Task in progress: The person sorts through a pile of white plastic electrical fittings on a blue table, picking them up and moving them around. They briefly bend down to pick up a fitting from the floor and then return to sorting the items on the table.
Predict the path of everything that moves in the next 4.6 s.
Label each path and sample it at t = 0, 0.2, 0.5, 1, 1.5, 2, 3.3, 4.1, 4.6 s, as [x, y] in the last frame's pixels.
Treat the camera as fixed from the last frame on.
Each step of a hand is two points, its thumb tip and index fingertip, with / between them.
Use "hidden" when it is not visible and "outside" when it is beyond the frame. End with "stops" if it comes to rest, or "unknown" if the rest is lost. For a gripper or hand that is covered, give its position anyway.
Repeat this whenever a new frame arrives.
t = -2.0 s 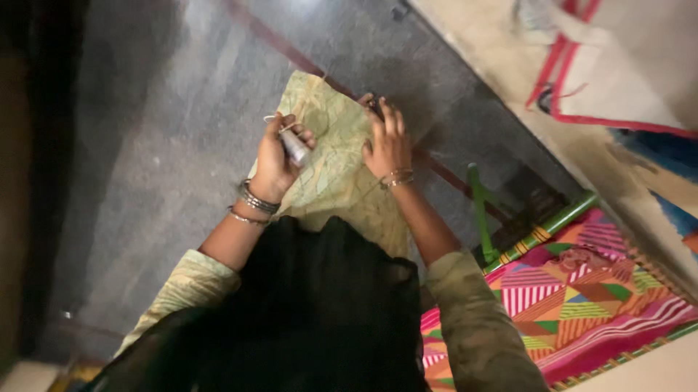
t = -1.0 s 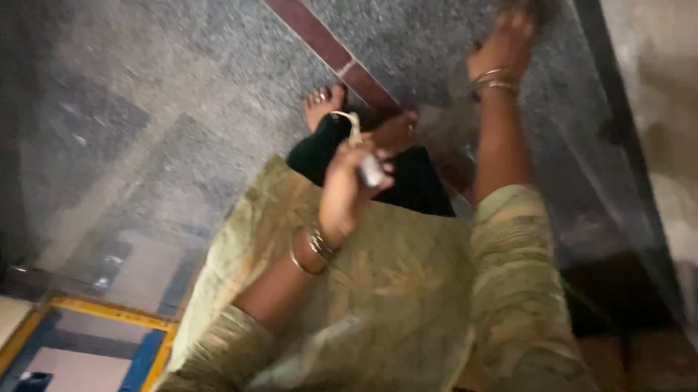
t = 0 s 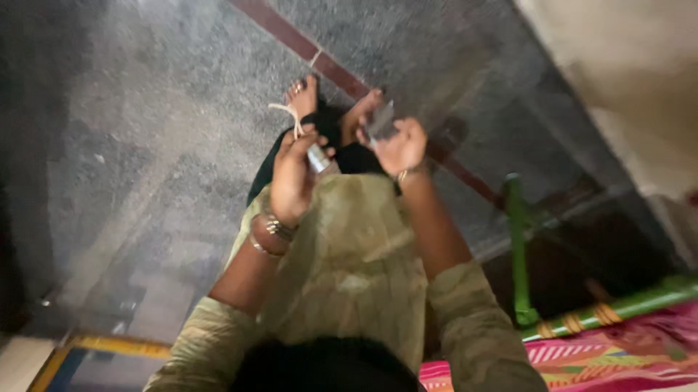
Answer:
grey capacitor with wires: [317, 158] [286, 178] [248, 230] [219, 375] outside hidden hidden hidden hidden
dark switch in clear wrapper: [380, 120] [385, 201] [351, 341] outside outside hidden hidden hidden hidden
left hand: [310, 136]/[312, 128] [276, 149]/[288, 146] [243, 201]/[257, 191] [219, 355]/[244, 354] outside unknown
right hand: [402, 121]/[378, 105] [394, 168]/[373, 152] [361, 244]/[362, 225] outside/[430, 390] unknown

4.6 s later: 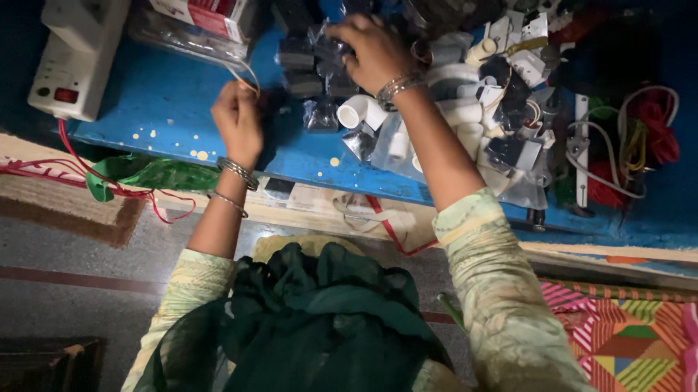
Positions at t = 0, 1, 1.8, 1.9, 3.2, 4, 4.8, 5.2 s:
grey capacitor with wires: hidden [304, 137] [291, 132] [290, 134] hidden [292, 129] stops
black wrapped switch: [505, 151] [505, 151] [505, 151] [511, 156] [334, 32] hidden hidden hidden
cream pipe elbow: [377, 86] [377, 86] [377, 86] [377, 86] [377, 86] [368, 77] [424, 77] [453, 77]
short cream pipe fitting: [354, 68] [354, 68] [354, 68] [354, 68] [354, 68] [355, 61] [425, 82] [425, 82]
white pipe elbow: [361, 112] [361, 112] [361, 112] [361, 112] [361, 112] [361, 112] [361, 112] [339, 116]
left hand: [243, 79]/[253, 99] [268, 111]/[291, 120] [255, 105]/[278, 120] [251, 101]/[272, 116] [276, 98]/[291, 104] [268, 93]/[288, 104] stops
right hand: [346, 60]/[329, 30] [511, 124]/[528, 72] [509, 165]/[515, 125] [498, 176]/[503, 130] [324, 37]/[324, 22] [373, 93]/[346, 49] [455, 70]/[456, 71] [350, 122]/[331, 102]

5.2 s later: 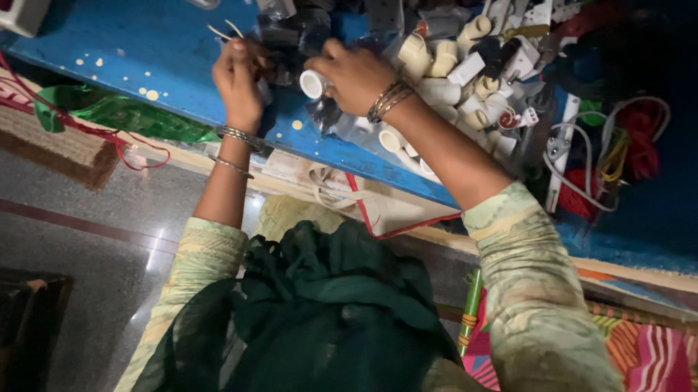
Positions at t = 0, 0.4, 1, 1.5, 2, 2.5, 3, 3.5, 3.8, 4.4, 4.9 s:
grey capacitor with wires: [263, 90] [265, 86] [264, 87] [249, 92] [242, 103] [307, 124] [381, 148] [408, 184] [423, 204] [409, 231] [337, 169]
white pipe elbow: [317, 83] [328, 83] [433, 81] [448, 94] stops
small dark part in shiny wrapper: [324, 115] [324, 115] [324, 115] [322, 128] [336, 86] stops
silver capacitor with white clip: hidden hidden hidden hidden hidden hidden [491, 131] [482, 170] [460, 187] [430, 206] [318, 127]
small white-faced switch: hidden hidden hidden hidden hidden [500, 164] hidden hidden hidden hidden [508, 144]
left hand: [235, 41]/[259, 58] [236, 37]/[259, 60] [236, 42]/[260, 60] [209, 48]/[230, 52] [225, 42]/[247, 59] [323, 49]/[312, 78] [405, 97]/[407, 119] [472, 122]/[463, 139] [452, 160]/[458, 166] [431, 173]/[446, 181] [317, 88]/[329, 102]
right hand: [326, 90]/[308, 65] [335, 94]/[314, 73] [449, 64]/[437, 70] [331, 126]/[322, 122] [359, 61]/[357, 55] [540, 120]/[538, 111] [500, 139]/[509, 125] [510, 145]/[514, 134] [465, 146]/[469, 136] [462, 169]/[457, 154] [497, 156]/[514, 134]

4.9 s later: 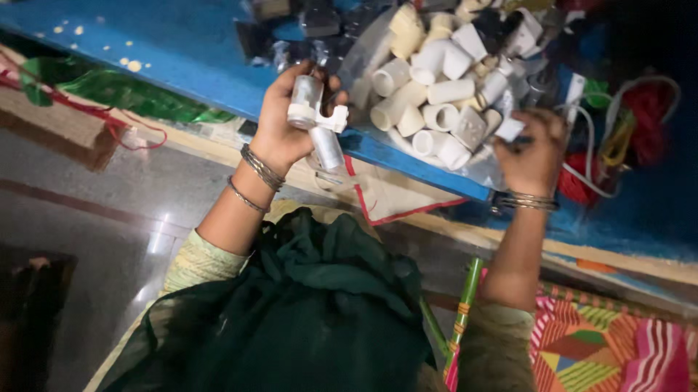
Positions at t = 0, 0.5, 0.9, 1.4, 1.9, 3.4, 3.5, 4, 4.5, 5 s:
grey capacitor with wires: [326, 147] [238, 132] [203, 121] [271, 146] [347, 154] [356, 167] [329, 136] [251, 76] [259, 74] [257, 76]
silver capacitor with white clip: [306, 102] [210, 86] [179, 69] [259, 98] [336, 105] [326, 129] [289, 98] [207, 49] [218, 48] [216, 50]
small white-faced switch: [509, 128] [411, 67] [327, 14] outside stops
white capacitor with wires: hidden hidden hidden hidden [539, 88] [365, 112] [325, 74] [229, 20] [244, 24] [241, 27]
left hand: [305, 61]/[317, 75] [206, 47]/[215, 58] [181, 30]/[189, 41] [269, 64]/[274, 76] [341, 60]/[358, 83] [332, 80]/[351, 86] [282, 51]/[300, 52] [185, 5]/outside [203, 4]/outside [198, 5]/[217, 2]
right hand: [497, 141]/[515, 116] [358, 54]/[360, 9] [321, 30]/outside [484, 106]/[492, 106] [566, 80]/[566, 87] [510, 41]/[513, 42] [505, 39]/[517, 41] [496, 40]/[511, 28] [518, 48]/[516, 26] [502, 61]/[516, 39]

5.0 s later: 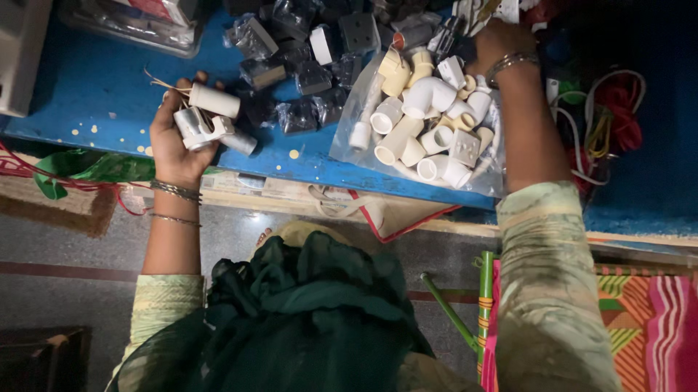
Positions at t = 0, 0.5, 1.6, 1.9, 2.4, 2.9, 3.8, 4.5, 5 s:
grey capacitor with wires: [239, 142] [239, 143] [239, 144] [240, 140] [239, 136] [237, 143] [213, 140] [218, 142] [229, 135]
silver capacitor with white clip: [194, 127] [195, 129] [197, 131] [195, 130] [196, 126] [193, 135] [170, 131] [171, 131] [181, 127]
white capacitor with wires: [214, 100] [216, 102] [214, 104] [212, 101] [213, 97] [209, 106] [184, 101] [190, 102] [200, 98]
dark grey switch module: hidden [498, 34] [374, 39] [341, 48] [351, 36] hidden hidden hidden hidden
white three-pin plug: [493, 69] [493, 69] [493, 69] [493, 69] [492, 58] [469, 69] outside outside hidden
left hand: [169, 91]/[186, 84] [170, 92]/[188, 84] [169, 97]/[184, 89] [165, 96]/[182, 89] [167, 89]/[183, 83] [163, 101]/[179, 91] [136, 96]/[155, 87] [140, 94]/[159, 87] [155, 90]/[169, 86]
right hand: [472, 70]/[481, 46] [516, 41]/[513, 39] [364, 52]/[365, 27] [325, 68]/[340, 27] [501, 61]/[508, 23] [475, 71]/[493, 65] outside outside [425, 146]/[429, 130]

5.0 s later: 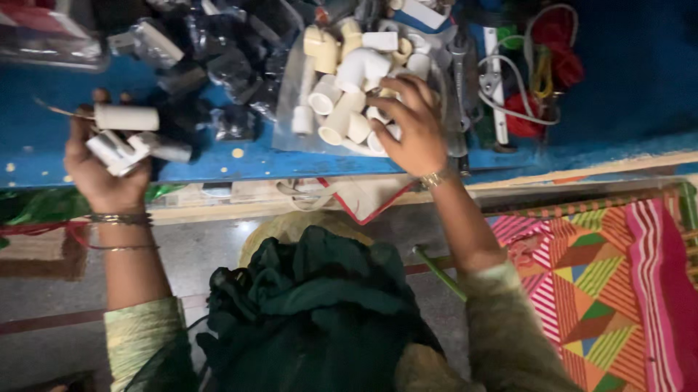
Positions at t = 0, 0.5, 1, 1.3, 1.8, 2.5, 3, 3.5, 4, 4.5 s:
grey capacitor with wires: [170, 150] [164, 145] [161, 148] [157, 148] [161, 156] [292, 227] [187, 252] [75, 183] [71, 156] hidden
silver capacitor with white clip: [112, 152] [110, 148] [106, 149] [102, 148] [99, 164] [253, 211] [154, 236] outside [73, 115] [51, 128]
white capacitor with wires: [126, 118] [116, 111] [117, 112] [116, 112] [107, 124] [272, 176] [164, 144] [24, 102] [55, 87] [80, 74]
grey capacitor with orange end: [336, 11] [336, 11] [330, 19] outside [414, 70] [254, 180] [142, 222] [116, 166] [95, 120] [68, 111]
left hand: [71, 118]/[86, 110] [64, 114]/[81, 113] [56, 117]/[74, 108] [54, 116]/[70, 108] [42, 127]/[54, 118] [216, 179]/[237, 160] [93, 199]/[126, 178] outside [41, 68]/[51, 70] outside
right hand: [374, 122]/[374, 104] [429, 128]/[433, 104] [339, 24]/[322, 4] outside [413, 78]/[427, 40] [248, 185]/[250, 162] [151, 238]/[118, 228] [107, 207]/[96, 166] [76, 181]/[86, 176] [67, 181]/[23, 139]

